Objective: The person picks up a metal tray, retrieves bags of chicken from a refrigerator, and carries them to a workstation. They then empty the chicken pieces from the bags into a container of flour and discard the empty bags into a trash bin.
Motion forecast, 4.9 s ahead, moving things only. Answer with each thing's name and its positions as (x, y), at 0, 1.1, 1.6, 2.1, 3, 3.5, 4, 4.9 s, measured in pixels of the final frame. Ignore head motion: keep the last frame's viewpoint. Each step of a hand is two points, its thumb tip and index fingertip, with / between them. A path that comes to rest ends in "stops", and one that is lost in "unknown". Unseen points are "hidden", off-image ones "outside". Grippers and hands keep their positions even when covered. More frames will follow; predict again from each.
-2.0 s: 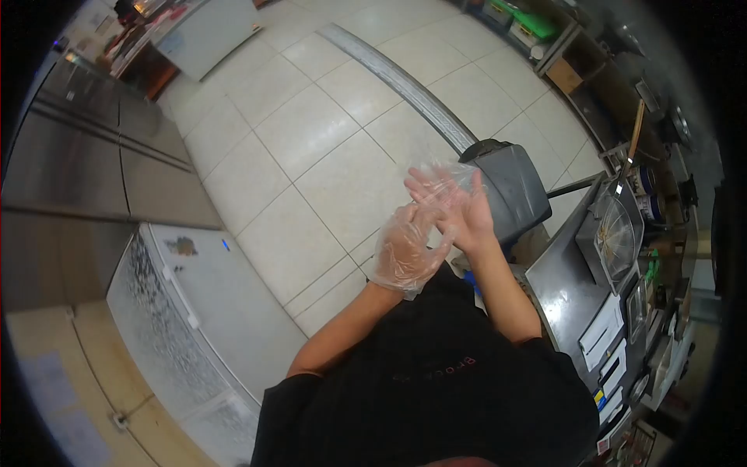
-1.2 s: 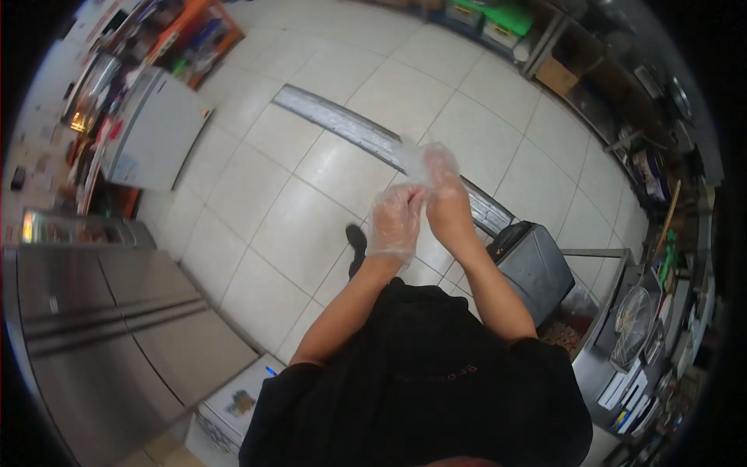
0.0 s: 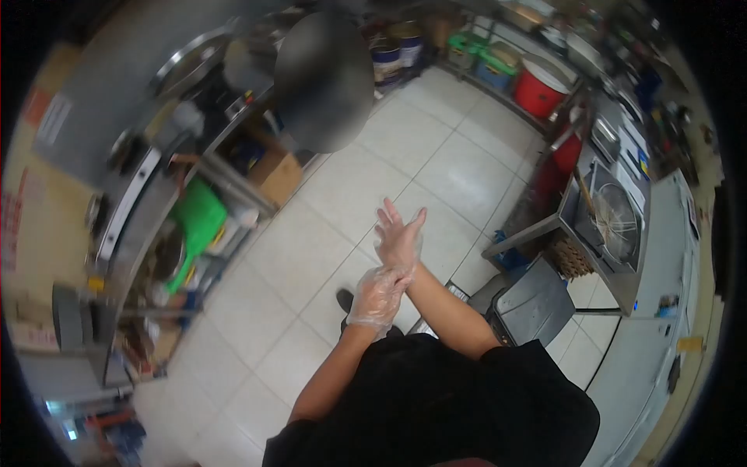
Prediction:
shallow metal tray: (606, 138) (606, 138) (606, 138) (602, 129) (372, 231) (256, 393) outside outside
left hand: (407, 280)/(404, 277) (479, 74)/(477, 70) (555, 90)/(553, 94) (593, 123)/(591, 123) (433, 200)/(440, 228) (280, 412)/(282, 418) outside outside
right hand: (420, 209)/(392, 202) (502, 85)/(494, 97) (546, 132)/(540, 133) (462, 131)/(457, 132) (334, 199)/(342, 207) (261, 350)/(256, 343) outside outside

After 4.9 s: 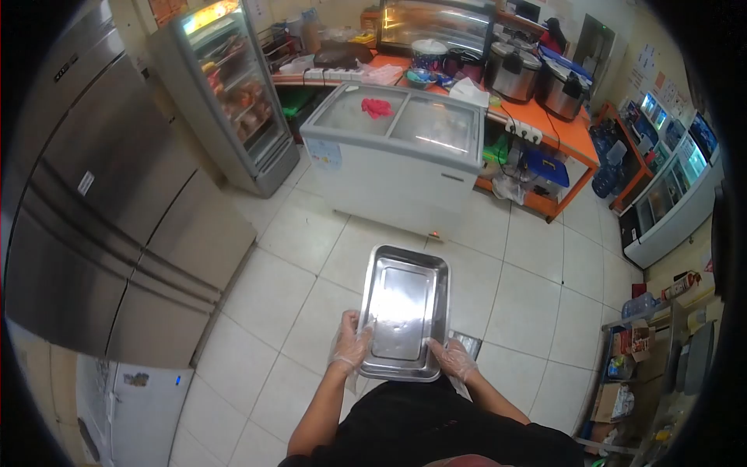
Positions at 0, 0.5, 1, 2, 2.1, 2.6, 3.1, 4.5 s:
shallow metal tray: (403, 313) (307, 182) (329, 118) (343, 117) (343, 117) (343, 117) (343, 117) (355, 116)
glass-top chest freezer: (394, 146) (394, 146) (394, 146) (403, 152) (403, 150) (401, 146) (397, 142) (401, 127)
left hand: (371, 326)/(360, 313) (282, 190)/(276, 191) (308, 115)/(302, 117) (328, 93)/(325, 98) (330, 91)/(327, 97) (334, 89)/(330, 96) (337, 90)/(332, 96) (341, 104)/(337, 102)
right hand: (429, 341)/(439, 346) (329, 177)/(343, 181) (347, 126)/(357, 130) (403, 137)/(400, 147) (403, 137)/(400, 147) (404, 137)/(405, 146) (414, 137)/(412, 144) (369, 110)/(378, 116)

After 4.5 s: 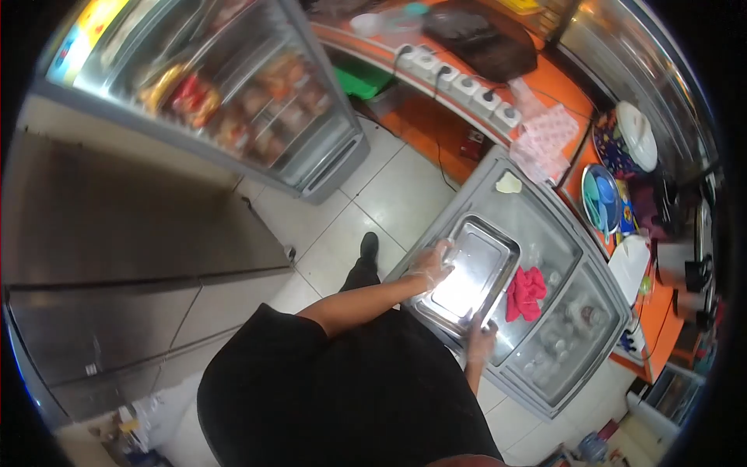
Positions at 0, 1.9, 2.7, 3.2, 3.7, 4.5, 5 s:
shallow metal tray: (467, 276) (260, 234) (265, 275) (287, 221) (297, 197) (283, 219) (275, 229)
glass refrigerator door: (222, 93) (432, 91) (314, 88) stops
bag of reddish chicken pieces: hidden hidden (260, 147) (267, 152) (262, 167) (239, 186) (263, 227)
left hand: (452, 266)/(446, 242) (242, 246)/(244, 246) (254, 291)/(257, 290) (273, 235)/(275, 236) (281, 207)/(284, 205) (265, 232)/(272, 231) (261, 236)/(266, 237)
right hand: (489, 322)/(496, 328) (371, 205)/(373, 207) (259, 147)/(260, 142) (267, 154)/(266, 145) (269, 174)/(268, 167) (260, 186)/(256, 185) (277, 131)/(281, 123)

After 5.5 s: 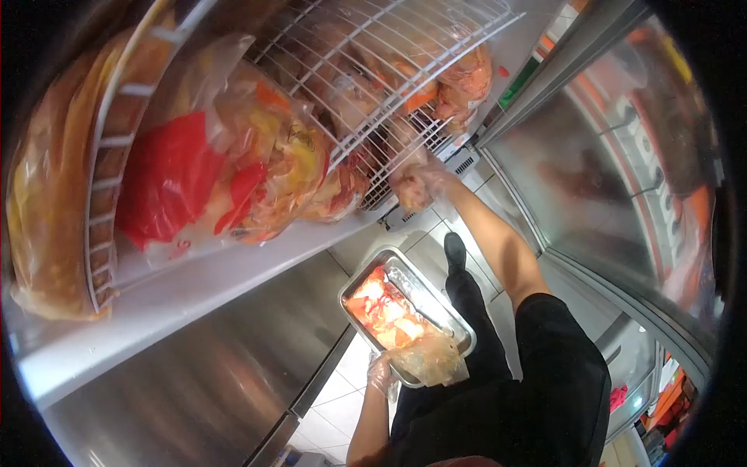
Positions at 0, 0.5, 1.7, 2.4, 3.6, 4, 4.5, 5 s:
shallow metal tray: (406, 318) (417, 309) (402, 388) (396, 457) outside outside outside outside
glass refrigerator door: (601, 175) (601, 175) (652, 130) (550, 150) hidden hidden hidden hidden
bag of reddish chicken pieces: (396, 320) (404, 311) (375, 398) (384, 465) outside outside outside outside
bag of pale chicken pieces: (411, 175) (439, 314) (413, 375) (394, 447) outside outside outside outside
left hand: (393, 350)/(397, 345) (399, 341)/(396, 328) (374, 421)/(384, 408) outside outside outside outside outside
right hand: (408, 173)/(408, 160) (446, 315)/(448, 281) (709, 273)/(707, 262) (486, 405)/(477, 386) (340, 454)/(342, 448) outside outside outside

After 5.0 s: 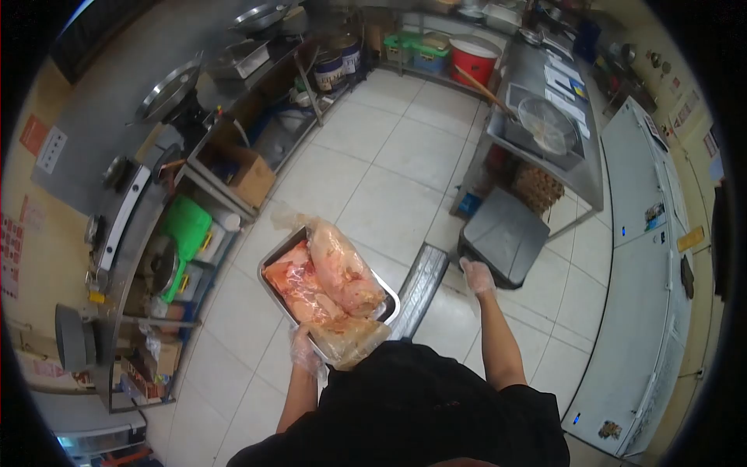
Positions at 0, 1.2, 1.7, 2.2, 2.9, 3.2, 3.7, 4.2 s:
shallow metal tray: (328, 292) (346, 61) (358, 29) (378, 12) (396, 6) stops
bag of reddish chicken pieces: (313, 300) (339, 51) (353, 21) (375, 5) outside outside outside outside
bag of pale chicken pieces: (343, 270) (357, 44) (369, 18) (388, 4) outside outside stops
left hand: (310, 321)/(314, 311) (333, 53)/(336, 55) (348, 22)/(351, 24) (372, 5)/(373, 7) outside/(390, 0) stops
right hand: (462, 269)/(467, 272) (412, 58)/(418, 60) (413, 103)/(414, 108) (425, 52)/(427, 55) outside outside outside outside

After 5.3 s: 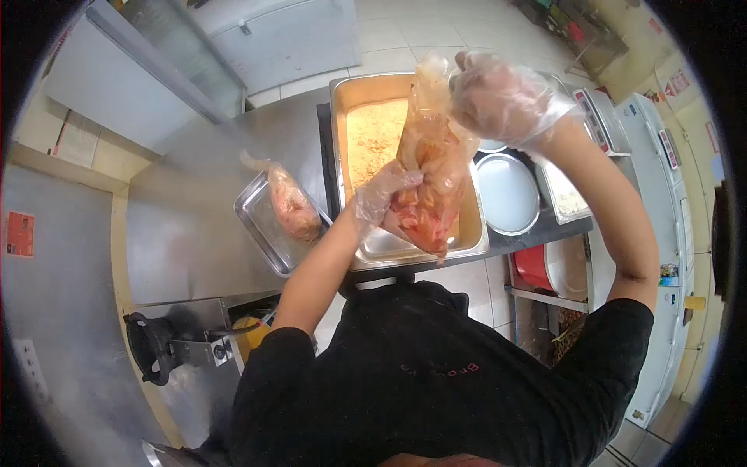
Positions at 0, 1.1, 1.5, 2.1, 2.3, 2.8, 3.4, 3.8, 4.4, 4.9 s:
bag of reddish chicken pieces: (430, 175) (409, 170) (416, 158) (413, 195) (417, 197) (394, 199) (389, 138) (376, 135) (350, 122) (305, 122)
raw chicken piece: hidden hidden hidden hidden hidden hidden hidden (423, 169) (454, 170) (441, 160)
left hand: (424, 177)/(439, 161) (413, 156)/(410, 141) (414, 178)/(391, 137) (408, 194)/(409, 185) (406, 206)/(411, 189) (406, 189)/(428, 189) (341, 123)/(376, 108) (338, 122)/(367, 107) (316, 113)/(339, 99) (259, 117)/(284, 99)
right hand: (466, 114)/(481, 107) (425, 136)/(418, 125) (420, 97)/(419, 108) (440, 171)/(459, 190) (443, 182)/(460, 195) (402, 168)/(434, 172) (428, 189)/(445, 144) (409, 180)/(427, 150) (436, 179)/(447, 160) (448, 152)/(451, 147)

